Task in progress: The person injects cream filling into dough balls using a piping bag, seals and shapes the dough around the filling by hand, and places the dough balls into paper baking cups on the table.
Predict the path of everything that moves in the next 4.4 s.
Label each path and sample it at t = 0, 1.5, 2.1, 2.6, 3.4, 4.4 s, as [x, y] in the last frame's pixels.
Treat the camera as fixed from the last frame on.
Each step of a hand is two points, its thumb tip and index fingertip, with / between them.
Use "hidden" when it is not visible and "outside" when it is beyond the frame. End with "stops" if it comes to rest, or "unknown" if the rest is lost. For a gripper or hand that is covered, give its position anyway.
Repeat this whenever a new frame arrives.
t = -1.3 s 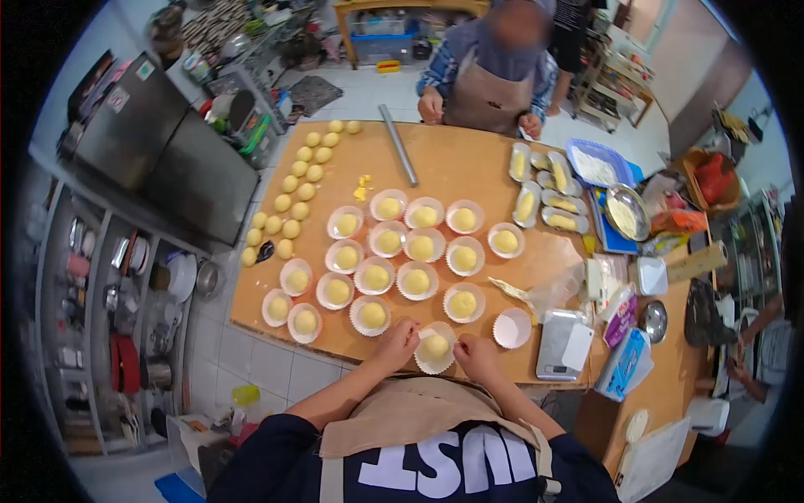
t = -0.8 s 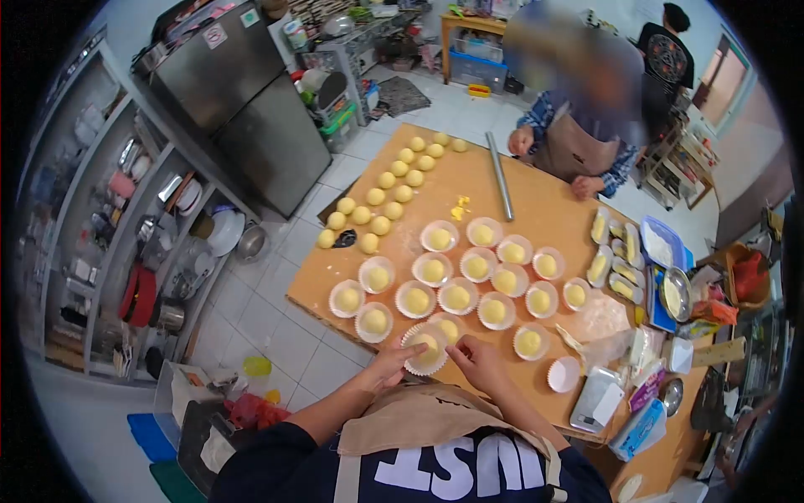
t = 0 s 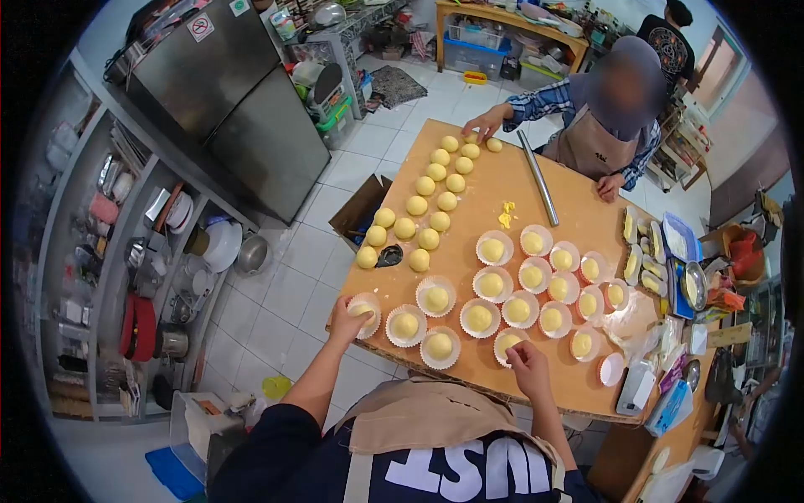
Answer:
yellow dough ball: [367, 257] [368, 258] [426, 283] [552, 354] [611, 370] [527, 382]
left hand: [369, 312]/[350, 297] [370, 268]/[369, 257] [417, 278]/[430, 273] [552, 347]/[552, 336] [611, 360]/[611, 356] [515, 376]/[517, 374]
right hand: [508, 351]/[510, 353] [529, 380]/[531, 381] [499, 355]/[502, 347] [563, 354]/[565, 343] [631, 371]/[628, 354] [554, 380]/[538, 370]

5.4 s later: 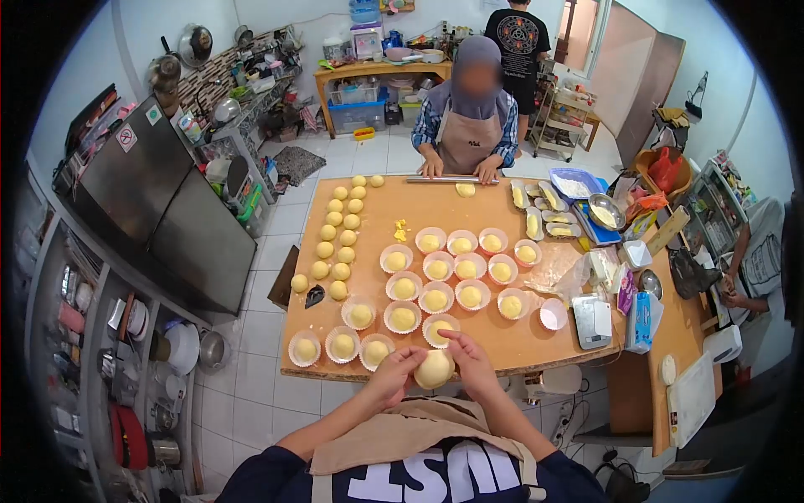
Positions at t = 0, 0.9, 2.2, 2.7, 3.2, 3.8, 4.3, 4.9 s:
yellow dough ball: [433, 367] [510, 338] [494, 331] stops
clear piping bag of cream: [555, 292] [555, 292] [555, 292] [527, 250] [496, 255] [452, 248] [353, 303] [373, 273]
left hand: [418, 350]/[428, 352] [501, 328]/[503, 331] [485, 331]/[474, 331] [531, 264]/[528, 262] [521, 266]/[521, 260] [476, 267]/[486, 268] [358, 304]/[361, 308] [385, 306]/[402, 294]
right hand: [450, 345]/[440, 334] [517, 325]/[503, 323] [567, 283]/[563, 270] [548, 255]/[548, 243] [520, 274]/[508, 279] [472, 279]/[459, 278] [383, 336]/[384, 332] [389, 307]/[379, 312]

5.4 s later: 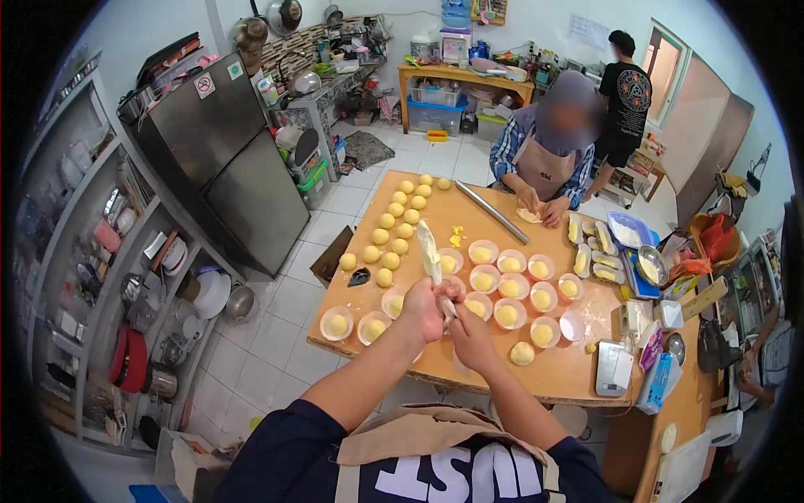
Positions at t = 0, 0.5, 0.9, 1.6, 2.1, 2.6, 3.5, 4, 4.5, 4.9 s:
yellow dough ball: [521, 353] [521, 353] [521, 353] [525, 352] [517, 359] [535, 328] [461, 346] [488, 356] [573, 350] [583, 347]
clear piping bag of cream: [436, 274] [524, 302] [544, 311] [620, 327] [611, 358] [586, 351] [495, 347] [510, 354] [633, 344] [609, 339]
left hand: [440, 280]/[439, 288] [517, 284]/[525, 289] [538, 289]/[538, 295] [533, 350]/[523, 342] [526, 366]/[517, 357] [526, 327]/[534, 321] [448, 346]/[459, 327] [478, 357]/[487, 338] [572, 349]/[575, 332] [584, 348]/[584, 331]
right hand: [456, 320]/[447, 314] [547, 338]/[541, 335] [566, 346]/[558, 342] [618, 324]/[611, 316] [610, 360]/[609, 355] [582, 350]/[577, 345] [496, 339]/[497, 346] [509, 342]/[515, 349] [592, 336]/[595, 341] [617, 337]/[612, 335]

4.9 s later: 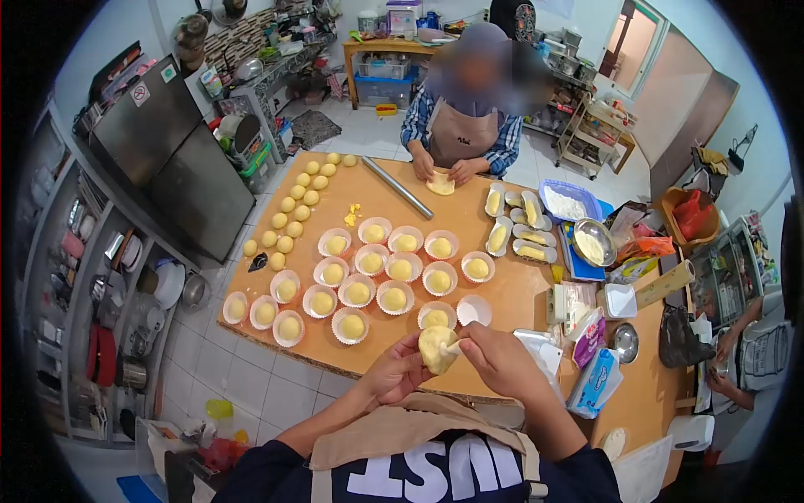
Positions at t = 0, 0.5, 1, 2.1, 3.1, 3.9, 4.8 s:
yellow dough ball: [437, 348] [442, 349] [350, 343] [231, 337] [360, 345] [268, 320] [229, 341]
clear piping bag of cream: [462, 345] [470, 354] [381, 353] [259, 350] [386, 344] [313, 328] [249, 361]
left hand: [426, 352]/[437, 329] [428, 353]/[440, 328] [344, 346]/[363, 323] [242, 340]/[264, 322] [357, 355]/[368, 325] [264, 324]/[288, 306] [234, 342]/[262, 330]
right hand: [466, 345]/[467, 340] [483, 360]/[488, 353] [389, 358]/[390, 342] [263, 358]/[272, 352] [399, 353]/[409, 350] [322, 335]/[301, 319] [246, 360]/[256, 360]

